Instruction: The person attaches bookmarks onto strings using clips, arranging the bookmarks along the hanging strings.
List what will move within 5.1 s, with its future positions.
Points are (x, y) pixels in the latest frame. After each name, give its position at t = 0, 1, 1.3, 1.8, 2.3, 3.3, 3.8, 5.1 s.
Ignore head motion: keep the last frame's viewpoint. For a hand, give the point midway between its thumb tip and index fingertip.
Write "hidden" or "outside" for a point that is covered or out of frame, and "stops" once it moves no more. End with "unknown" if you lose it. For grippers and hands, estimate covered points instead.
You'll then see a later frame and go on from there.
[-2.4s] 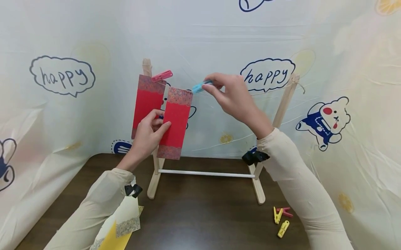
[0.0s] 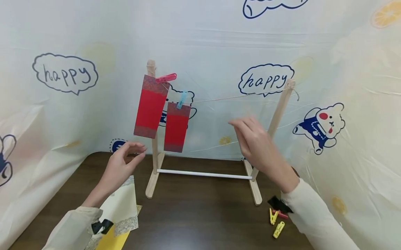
yellow bookmark: (114, 240) (114, 240) (114, 240) (114, 240) (115, 244) (123, 242) (131, 238) (162, 228)
left hand: (138, 151) (126, 201) (123, 204) (108, 207) (104, 230) (111, 248) (120, 237) (150, 230)
right hand: (225, 126) (273, 200) (280, 205) (278, 210) (277, 213) (277, 213) (277, 213) (279, 216)

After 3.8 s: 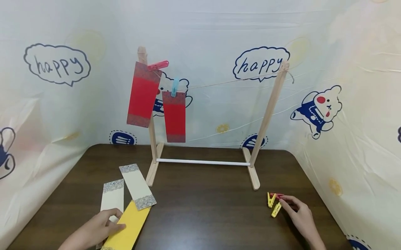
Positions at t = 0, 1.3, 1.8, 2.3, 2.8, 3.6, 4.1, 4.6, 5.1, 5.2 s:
yellow bookmark: (130, 225) (159, 214) (159, 211) (160, 208) (168, 191) (178, 169) (181, 160) (188, 153) (193, 146) (195, 145)
red clip: (278, 197) (279, 197) (279, 199) (277, 200) (279, 200) (282, 195) (279, 169) (258, 140) (248, 120) (247, 117)
left hand: (120, 225) (148, 217) (149, 212) (150, 205) (158, 189) (167, 168) (171, 160) (178, 153) (184, 147) (185, 145)
right hand: (274, 198) (277, 202) (275, 204) (278, 200) (274, 203) (277, 196) (275, 170) (254, 142) (244, 119) (243, 116)

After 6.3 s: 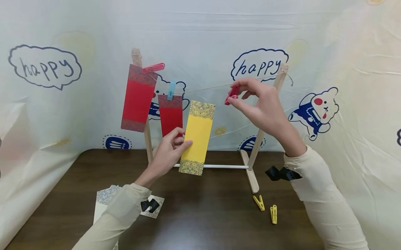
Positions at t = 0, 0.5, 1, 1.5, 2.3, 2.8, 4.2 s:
yellow bookmark: (197, 138) (201, 131) (202, 127) (203, 128) (201, 128) stops
red clip: (232, 95) (220, 80) (211, 80) (208, 91) (205, 94) stops
left hand: (185, 139) (188, 133) (190, 130) (191, 132) (185, 141) (179, 149) (154, 177)
right hand: (225, 93) (213, 75) (202, 73) (199, 85) (199, 91) (215, 103) (243, 159)

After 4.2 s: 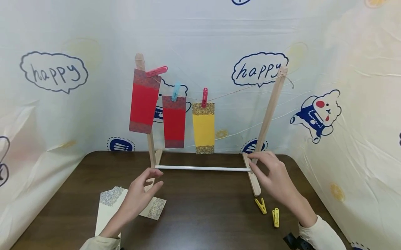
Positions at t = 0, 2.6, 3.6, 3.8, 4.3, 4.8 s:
cream bookmark: (144, 204) (140, 202) (139, 189) (139, 187) (137, 183) (136, 191)
cream bookmark: (107, 215) (119, 222) (142, 219) stops
left hand: (156, 178) (105, 200) (105, 182) (105, 179) (106, 171) (116, 172)
right hand: (244, 161) (262, 209) (264, 210) (265, 210) (266, 210) (269, 210)

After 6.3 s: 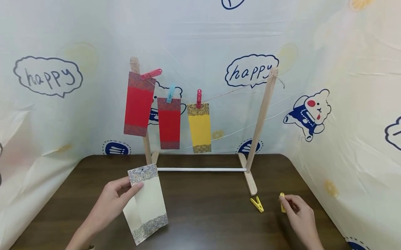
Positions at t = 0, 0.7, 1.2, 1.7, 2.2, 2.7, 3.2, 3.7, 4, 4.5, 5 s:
cream bookmark: (148, 200) (155, 201) (161, 203) (165, 201) (172, 186) (182, 176) (192, 167) (204, 159) (207, 154) (213, 148) (220, 141)
yellow clip: (283, 203) (278, 210) (278, 210) (275, 203) (278, 175) (273, 159) (264, 143) (261, 131) (259, 125) (254, 110) (248, 104)
left hand: (137, 183) (145, 186) (150, 188) (155, 190) (163, 178) (175, 164) (186, 155) (198, 145) (200, 141) (205, 134) (212, 127)
right hand: (276, 199) (272, 203) (272, 204) (272, 198) (273, 173) (267, 155) (262, 136) (260, 127) (257, 123) (251, 107) (245, 100)

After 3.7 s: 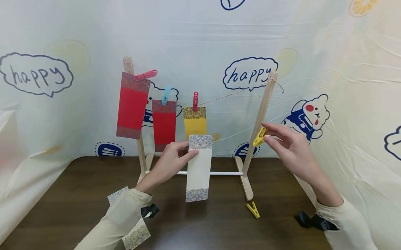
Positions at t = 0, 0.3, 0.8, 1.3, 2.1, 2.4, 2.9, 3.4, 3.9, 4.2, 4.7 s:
cream bookmark: (199, 169) (203, 163) (209, 156) (217, 149) (230, 138) (227, 135) (224, 137) (221, 137) (220, 133) stops
yellow clip: (259, 137) (257, 131) (252, 115) (247, 108) (231, 88) (227, 90) (223, 101) (224, 104) (220, 100) stops
left hand: (193, 150) (196, 145) (202, 138) (208, 131) (214, 125) (211, 123) (212, 121) (209, 138) (197, 155) (193, 162) (176, 170)
right hand: (258, 132) (255, 128) (249, 112) (244, 105) (226, 82) (221, 84) (214, 96) (216, 100) (223, 110) (227, 121) (234, 147)

